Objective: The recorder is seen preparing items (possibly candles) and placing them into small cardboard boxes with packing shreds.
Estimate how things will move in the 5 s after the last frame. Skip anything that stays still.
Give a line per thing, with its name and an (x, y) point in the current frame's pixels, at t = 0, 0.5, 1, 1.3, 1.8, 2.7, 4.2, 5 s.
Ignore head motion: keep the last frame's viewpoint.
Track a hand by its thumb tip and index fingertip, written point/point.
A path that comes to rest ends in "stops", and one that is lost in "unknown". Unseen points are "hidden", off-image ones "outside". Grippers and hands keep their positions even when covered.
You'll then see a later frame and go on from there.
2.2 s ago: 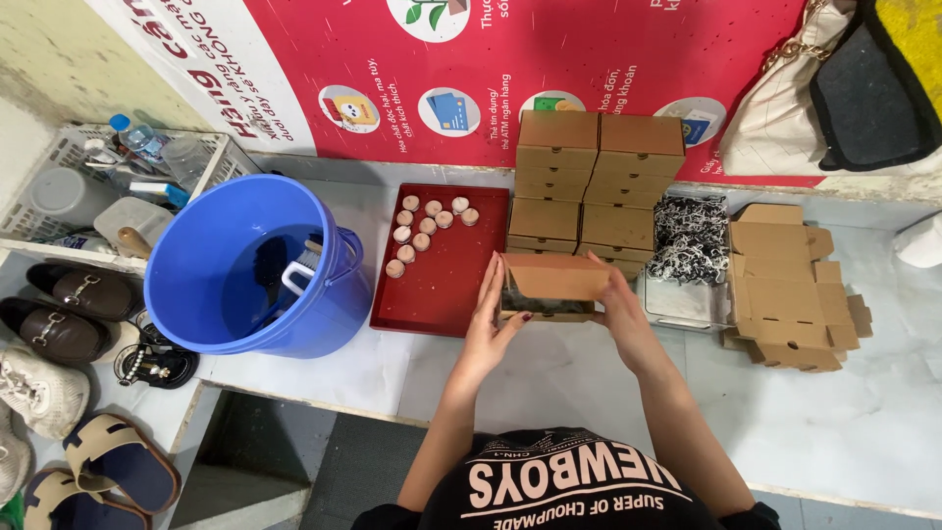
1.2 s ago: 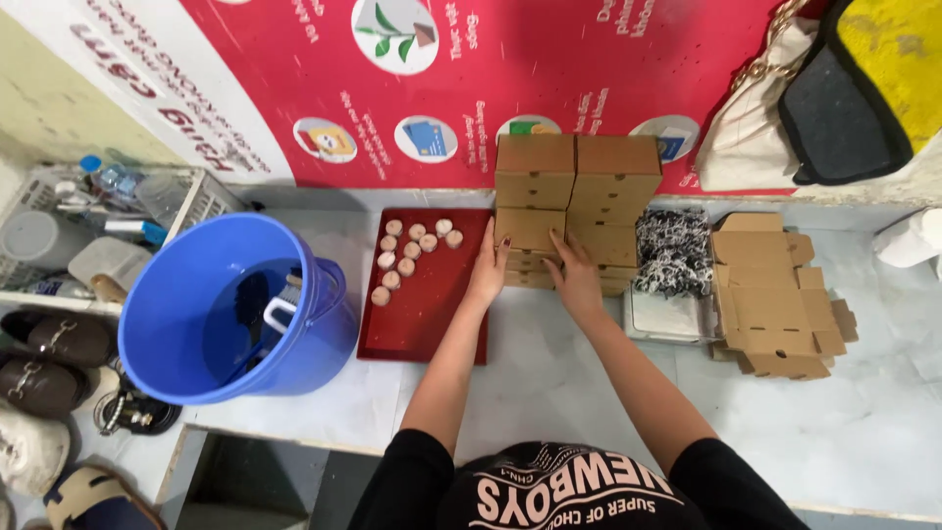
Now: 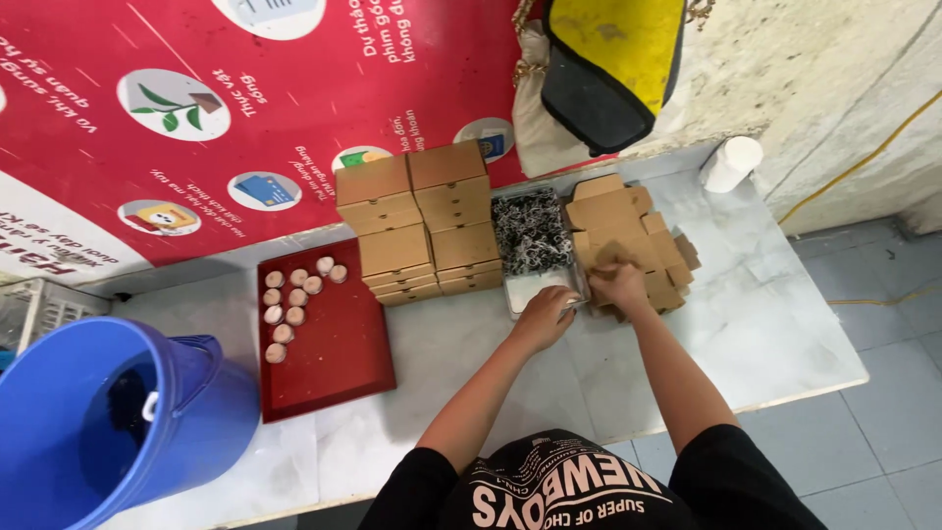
small cardboard box: (623, 243) (626, 242) (633, 238) (578, 259) (455, 295) (452, 314) (466, 290) (459, 345)
left hand: (573, 316)/(576, 298) (585, 306)/(584, 278) (597, 289)/(589, 268) (544, 303)/(549, 292) (427, 337)/(423, 319) (445, 357)/(399, 310) (460, 353)/(434, 325) (424, 361)/(422, 352)
right hand: (589, 279)/(599, 267) (586, 283)/(593, 264) (632, 267)/(632, 265) (565, 330)/(563, 314) (524, 318)/(517, 320) (518, 360)/(497, 298) (507, 334)/(506, 285) (480, 324)/(479, 324)

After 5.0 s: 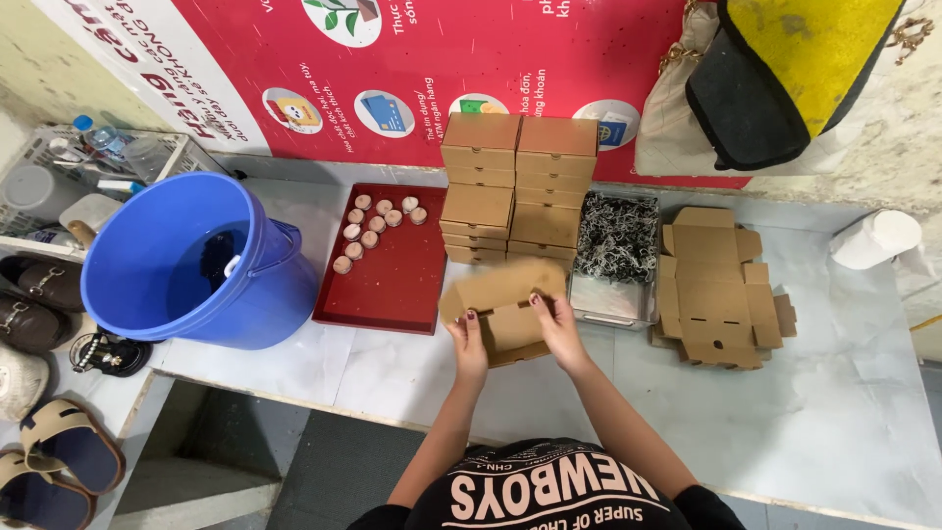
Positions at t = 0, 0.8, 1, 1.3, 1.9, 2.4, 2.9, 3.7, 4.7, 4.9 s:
small cardboard box: (508, 311) (477, 295) stops
bunch of black and white paper shreds: hidden (618, 243) (618, 236) (618, 244) (602, 252) (505, 282) (498, 313) (489, 317) (485, 317) (488, 324)
left hand: (470, 313)/(471, 305) (446, 305)/(414, 292) (467, 296)/(448, 275) (603, 266)/(603, 228) (603, 247)/(604, 236) (496, 288)/(499, 278) (497, 316)/(502, 303) (484, 325)/(478, 309) (507, 345)/(490, 333) (508, 342)/(465, 317)
right hand: (534, 299)/(533, 299) (609, 258)/(617, 251) (640, 234)/(645, 232) (636, 241)/(643, 227) (600, 266)/(602, 249) (620, 247)/(618, 222) (503, 358)/(489, 286) (490, 336)/(487, 307) (509, 332)/(498, 332) (513, 305)/(502, 301)

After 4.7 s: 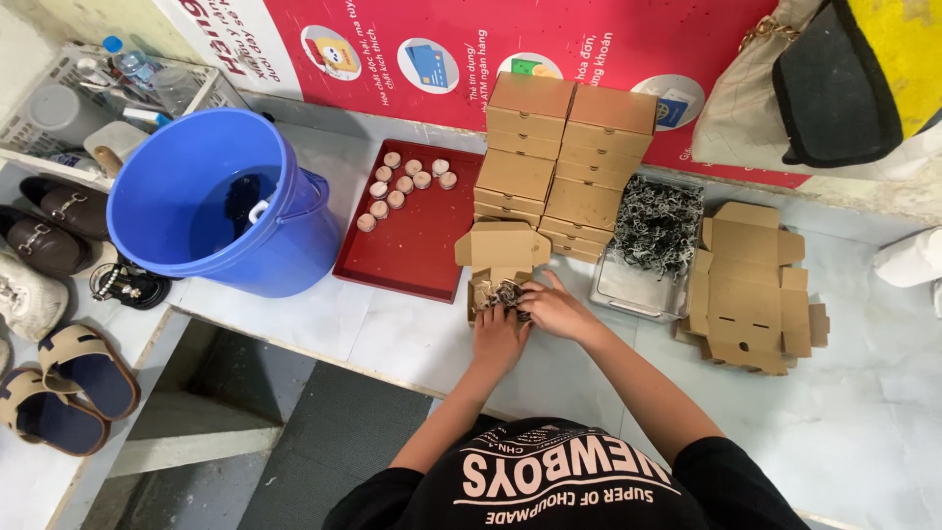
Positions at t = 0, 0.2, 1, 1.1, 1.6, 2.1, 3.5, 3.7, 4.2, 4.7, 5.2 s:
small clear plastic bag: hidden hidden hidden hidden hidden (640, 270) (643, 266) (650, 241) (580, 241) (479, 259) (439, 279)
left hand: (529, 326)/(512, 312) (532, 322)/(491, 293) (537, 318)/(485, 280) (535, 319)/(484, 282) (536, 319)/(485, 281) (538, 318)/(487, 280) (538, 318)/(488, 280) (541, 318)/(485, 280) (513, 271)/(505, 248) (471, 260)/(472, 257) (440, 271)/(440, 234)
right hand: (533, 313)/(522, 312) (544, 286)/(533, 280) (628, 277)/(630, 260) (626, 284)/(635, 255) (636, 266)/(635, 266) (644, 263)/(645, 258) (650, 260)/(649, 258) (669, 232)/(669, 230) (602, 249)/(600, 249) (489, 270)/(491, 229) (455, 280)/(457, 272)

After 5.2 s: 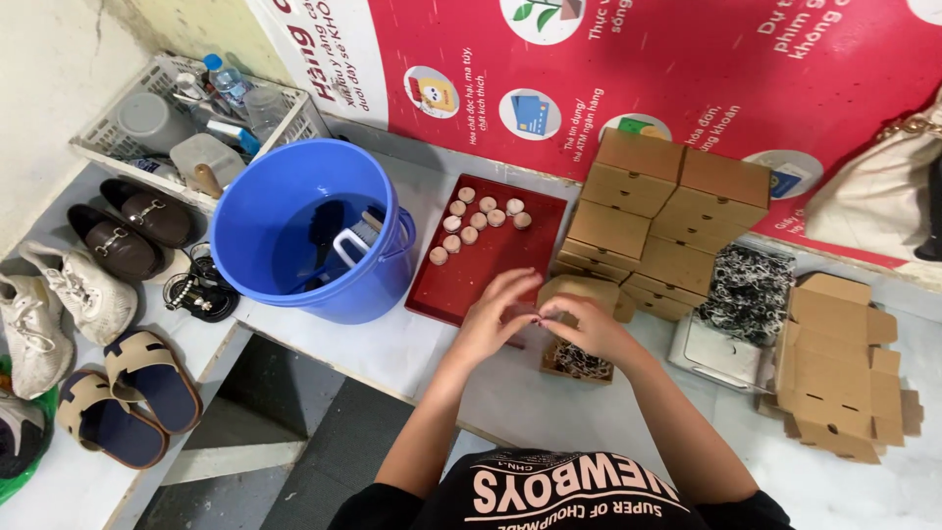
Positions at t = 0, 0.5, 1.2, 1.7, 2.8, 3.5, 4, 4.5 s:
small clear plastic bag: (528, 324) (506, 315) (463, 300) (469, 301) (563, 323) (582, 350) (579, 325) (563, 358)
pink tealight candle: (469, 234) (469, 234) (469, 234) (469, 237) (569, 310) (585, 359) (583, 333) (569, 361)
left hand: (533, 317)/(538, 280) (485, 296)/(484, 296) (438, 300)/(439, 302) (443, 303)/(447, 303) (558, 349)/(560, 342) (580, 343)/(575, 329) (557, 312)/(554, 310) (536, 349)/(527, 336)
right hand: (543, 326)/(543, 317) (518, 327)/(515, 315) (464, 248)/(475, 221) (469, 255)/(476, 233) (586, 320)/(574, 292) (602, 325)/(593, 311) (622, 325)/(614, 320) (585, 354)/(599, 347)

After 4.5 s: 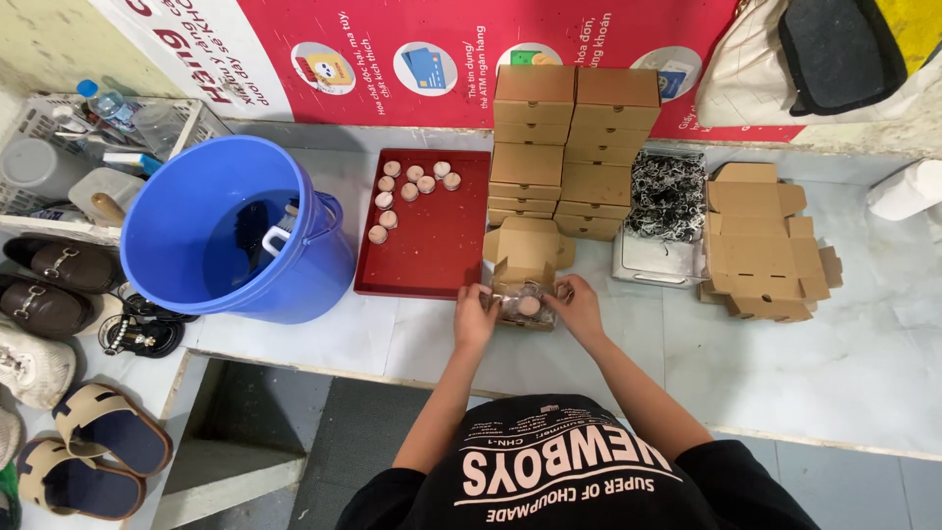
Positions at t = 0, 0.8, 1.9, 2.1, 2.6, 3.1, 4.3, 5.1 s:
small cardboard box: (525, 275) (525, 286) (525, 244) (527, 241) (520, 243) (516, 249) (594, 179) (599, 175)
bunch of black and white paper shreds: (527, 309) (532, 307) (525, 261) (526, 265) (528, 258) (519, 264) hidden hidden
small clear plastic bag: (524, 305) (523, 310) (522, 262) (523, 265) (515, 257) hidden hidden hidden
pink tealight candle: (528, 305) (532, 314) (530, 262) (531, 266) (525, 259) hidden hidden hidden
left hand: (496, 302)/(485, 292) (485, 315)/(479, 290) (518, 298)/(475, 231) (520, 296)/(443, 227) (503, 276)/(469, 223) (498, 268)/(468, 230) (502, 208)/(479, 173) (626, 263)/(638, 243)
right hand: (543, 296)/(555, 286) (561, 303)/(558, 281) (571, 225)/(581, 205) (569, 230)/(572, 216) (576, 241)/(568, 215) (584, 241)/(562, 228) (604, 210)/(618, 182) (704, 270)/(730, 258)

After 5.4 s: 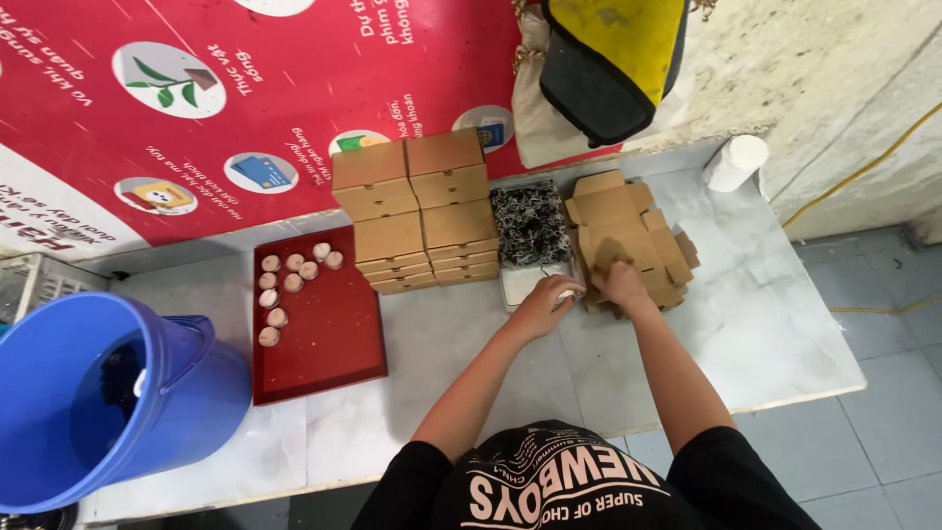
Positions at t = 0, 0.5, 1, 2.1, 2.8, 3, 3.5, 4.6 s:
small cardboard box: (627, 240) (603, 243) (488, 262) (457, 277) (460, 288) (464, 290) (468, 297) (455, 284)
left hand: (573, 301)/(581, 290) (590, 278)/(589, 264) (462, 307)/(472, 302) (446, 325)/(413, 277) (442, 330)/(412, 278) (449, 333)/(419, 280) (463, 344)/(427, 280) (443, 346)/(416, 298)
right hand: (594, 276)/(612, 274) (587, 298)/(588, 287) (560, 306)/(556, 296) (532, 332)/(507, 262) (521, 292)/(506, 260) (518, 286)/(515, 260) (504, 319)/(496, 267) (502, 325)/(499, 265)

